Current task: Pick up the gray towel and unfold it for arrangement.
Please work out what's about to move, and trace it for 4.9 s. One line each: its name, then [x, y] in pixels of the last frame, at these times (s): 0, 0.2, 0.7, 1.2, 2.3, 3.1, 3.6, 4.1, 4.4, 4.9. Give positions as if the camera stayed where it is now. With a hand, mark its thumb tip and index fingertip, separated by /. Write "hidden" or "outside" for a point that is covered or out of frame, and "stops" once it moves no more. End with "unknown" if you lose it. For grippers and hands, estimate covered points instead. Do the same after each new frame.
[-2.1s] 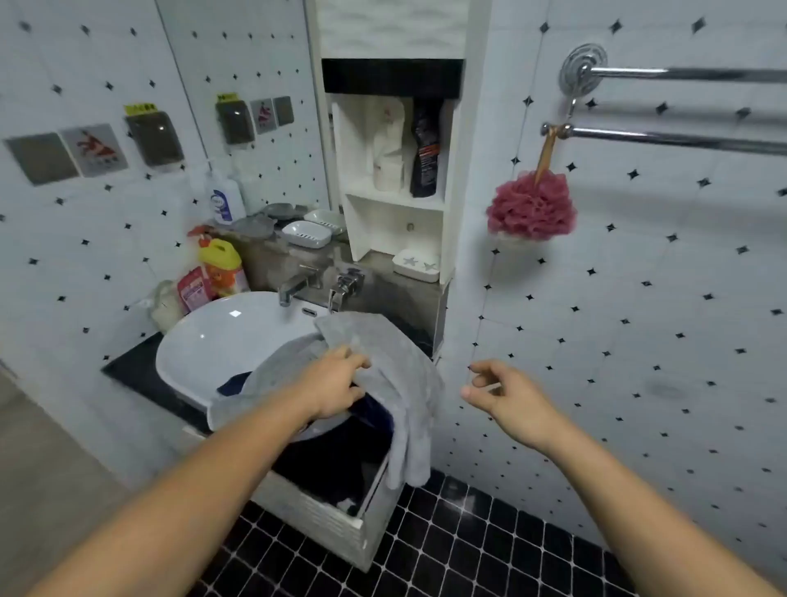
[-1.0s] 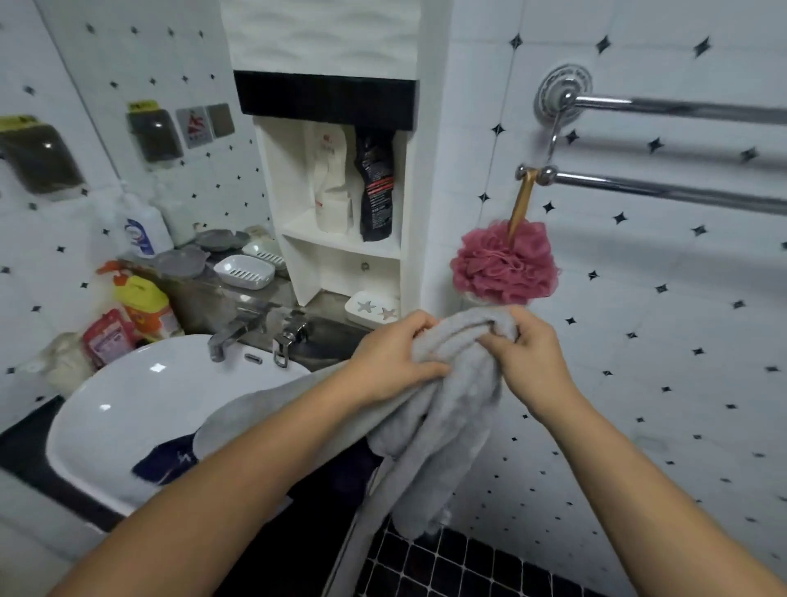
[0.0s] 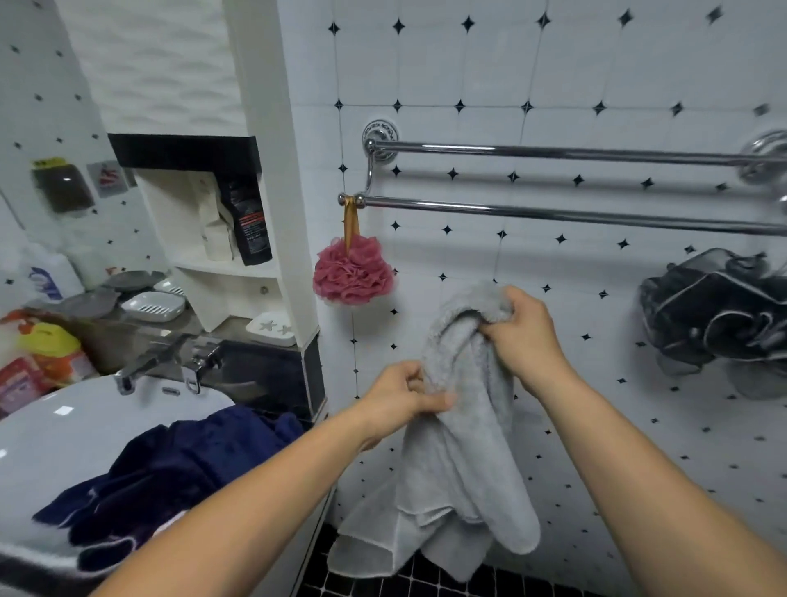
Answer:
gray towel: [457, 443] [453, 419] [493, 436] [450, 434] [444, 459] [438, 456] [451, 485] [455, 472] [461, 467] [498, 479]
left hand: [456, 399]/[448, 383] [459, 345]/[469, 343] [470, 307]/[483, 293] [485, 395]/[488, 345] [446, 317]/[482, 359] [415, 297]/[429, 306] [482, 329]/[463, 352] [456, 331]/[471, 356] [463, 335]/[472, 356] [469, 367]/[483, 362]
right hand: [480, 322]/[478, 312] [467, 323]/[486, 295] [470, 393]/[499, 335] [509, 319]/[516, 309] [442, 327]/[464, 356] [443, 345]/[441, 349] [465, 357]/[454, 355] [457, 363]/[468, 360] [486, 343]/[491, 339] [478, 361]/[495, 348]

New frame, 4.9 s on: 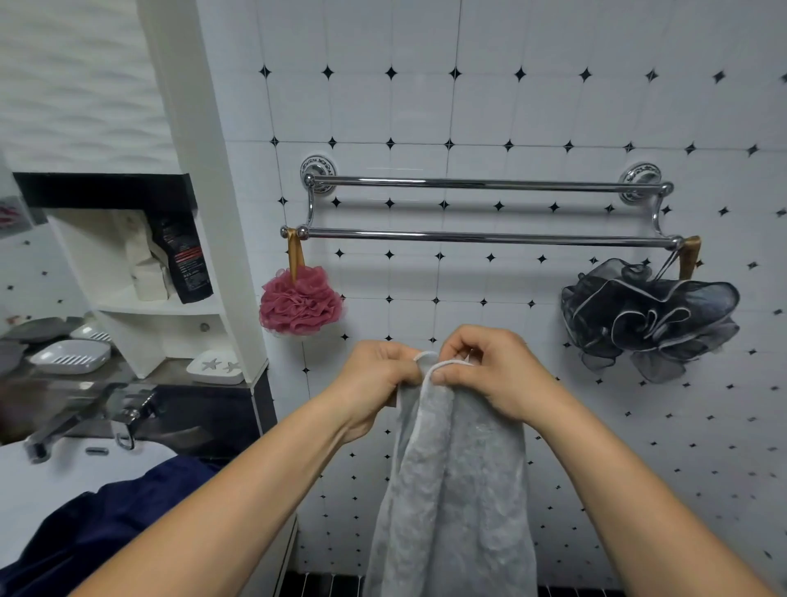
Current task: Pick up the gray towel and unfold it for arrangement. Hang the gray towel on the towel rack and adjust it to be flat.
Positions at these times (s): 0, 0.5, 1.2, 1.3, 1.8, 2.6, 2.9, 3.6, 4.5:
gray towel: [455, 486] [474, 479] [481, 514] [476, 519] [416, 481] [413, 454] [413, 470] [451, 427] [418, 489]
left hand: [420, 384]/[431, 377] [441, 348]/[445, 369] [453, 399]/[457, 379] [443, 403]/[451, 386] [329, 365]/[335, 359] [296, 336]/[298, 336] [311, 349]/[316, 354] [341, 348]/[336, 363] [339, 353]/[344, 365]
right hand: [426, 377]/[440, 364] [427, 382]/[445, 363] [448, 389]/[465, 372] [457, 407]/[463, 385] [512, 466]/[532, 462] [546, 342]/[544, 332] [543, 338]/[529, 320] [551, 334]/[588, 332] [576, 392]/[571, 386]

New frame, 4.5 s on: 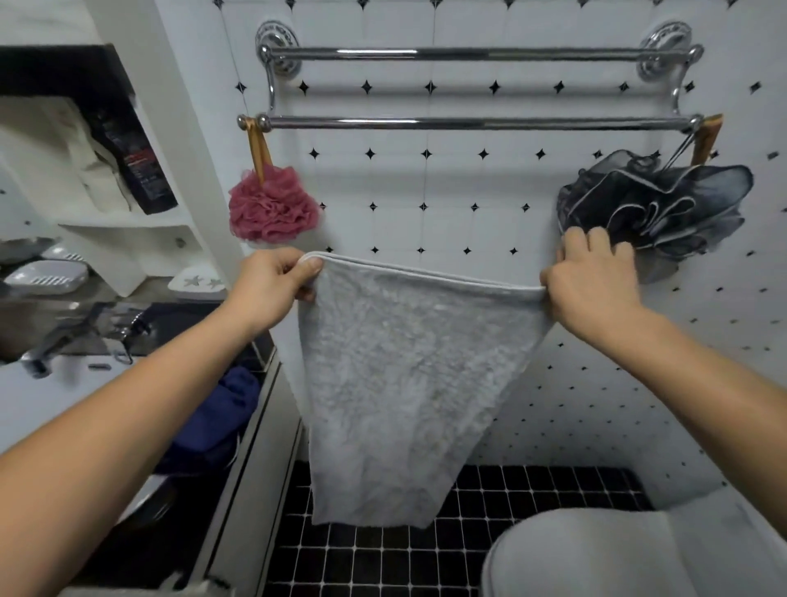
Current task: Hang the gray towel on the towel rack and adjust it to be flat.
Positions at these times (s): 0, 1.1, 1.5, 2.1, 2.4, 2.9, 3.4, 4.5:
gray towel: [400, 388] [396, 362] [402, 365] [413, 340] [433, 325] [437, 230] [431, 122] [438, 149]
left hand: [314, 258]/[321, 272] [260, 235]/[274, 250] [269, 221]/[280, 240] [300, 181]/[306, 200] [331, 217]/[334, 215] [343, 152]/[346, 147] [348, 28]/[338, 27] [340, 59]/[346, 68]
right hand: [562, 293]/[558, 287] [524, 266]/[519, 251] [543, 231]/[551, 233] [560, 217]/[561, 197] [581, 203]/[570, 190] [545, 154]/[544, 150] [586, 24]/[574, 46] [558, 60]/[548, 84]

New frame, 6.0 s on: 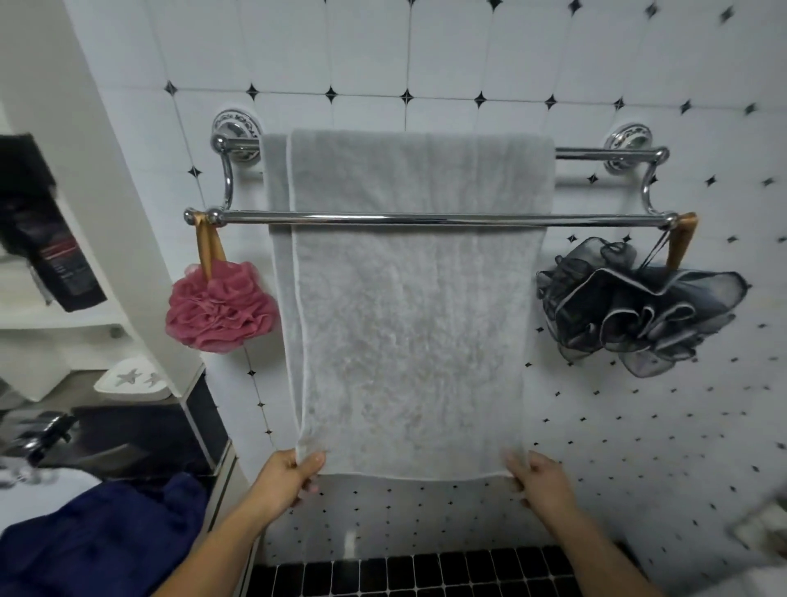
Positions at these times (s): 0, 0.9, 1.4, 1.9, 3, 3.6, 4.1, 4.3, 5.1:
gray towel: [412, 308] [405, 302] [409, 302] [401, 305] [420, 303] [419, 290] [425, 294] [432, 305] [423, 308]
left hand: [323, 454]/[325, 466] [305, 135]/[299, 160] [278, 146]/[266, 150] [277, 131]/[267, 128] [281, 141]/[268, 137] [289, 176]/[277, 173] [295, 145]/[274, 144] [285, 164]/[267, 175] [292, 120]/[272, 124]
right hand: [503, 452]/[518, 477] [529, 169]/[540, 171] [544, 158]/[556, 155] [531, 153]/[527, 154] [548, 155]/[535, 150] [545, 166]/[559, 164] [546, 136]/[557, 140] [565, 155]/[581, 156] [546, 142]/[548, 141]

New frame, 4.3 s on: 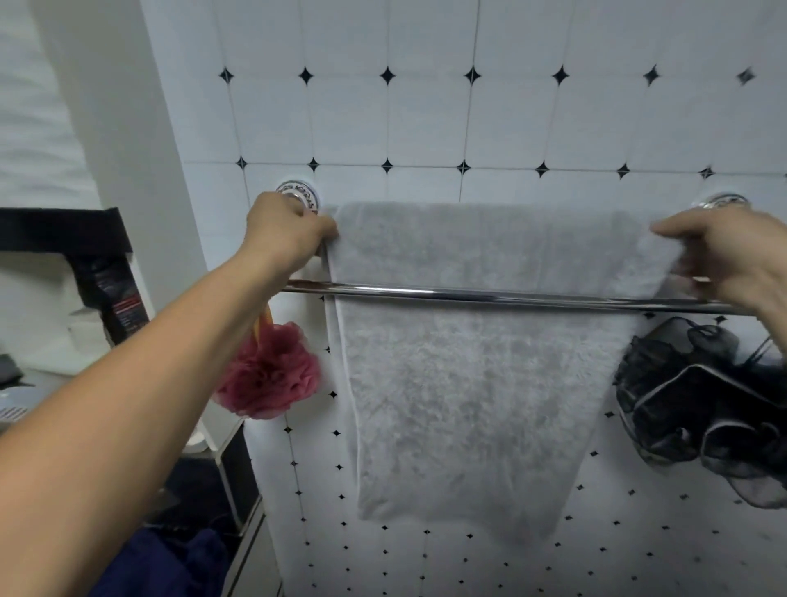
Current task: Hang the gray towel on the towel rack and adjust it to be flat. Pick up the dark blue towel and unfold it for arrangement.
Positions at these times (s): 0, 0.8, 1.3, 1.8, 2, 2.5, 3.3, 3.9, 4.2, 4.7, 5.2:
gray towel: [480, 369] [473, 368] [464, 372] [447, 365] [465, 363] [463, 362] [462, 337] stops
dark blue towel: [160, 566] [160, 566] [160, 566] [160, 566] [160, 566] [160, 566] [160, 566] [160, 566] [160, 566] outside outside
left hand: [336, 234]/[318, 245] [347, 194]/[326, 198] [310, 210]/[307, 227] [322, 215]/[308, 216] [334, 221]/[317, 214] [335, 208]/[315, 217] [335, 290]/[345, 272] outside outside outside outside
right hand: [644, 231]/[666, 234] [620, 215]/[622, 216] [623, 240]/[635, 228] [600, 227]/[621, 233] [620, 195]/[642, 204] [623, 196]/[645, 229] [435, 308]/[446, 308] [105, 583]/[126, 576] outside outside outside

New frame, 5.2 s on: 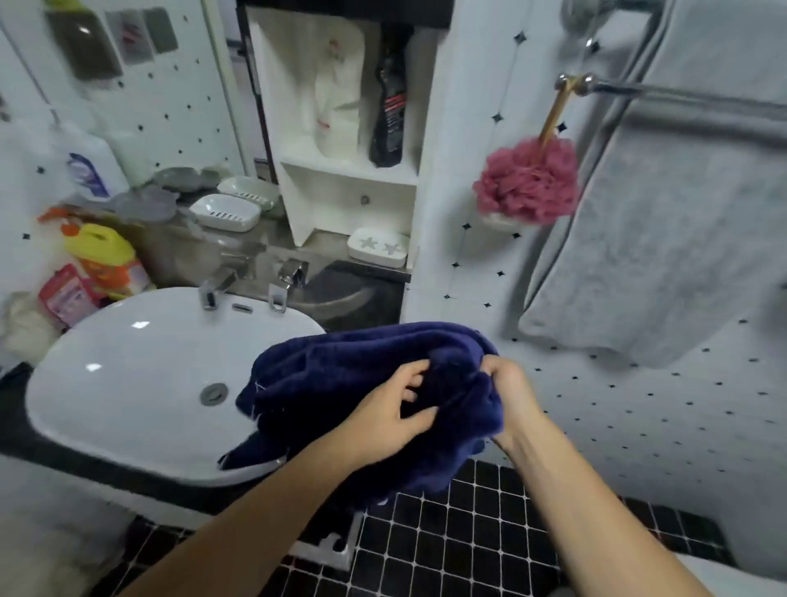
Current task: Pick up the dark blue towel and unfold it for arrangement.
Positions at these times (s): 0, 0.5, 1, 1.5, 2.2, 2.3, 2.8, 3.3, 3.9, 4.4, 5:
dark blue towel: [369, 394] [680, 586] [701, 563] [691, 509] [687, 486] [694, 503] [639, 502] [653, 535] [704, 515] [694, 554] [658, 543]
left hand: [439, 415]/[432, 367] [617, 450]/[671, 439] outside outside outside outside outside [753, 432]/[773, 446] [615, 558]/[604, 520] outside [705, 423]/[705, 429]
right hand: [470, 381]/[481, 379] [765, 474]/[749, 449] outside outside outside outside outside outside outside outside outside

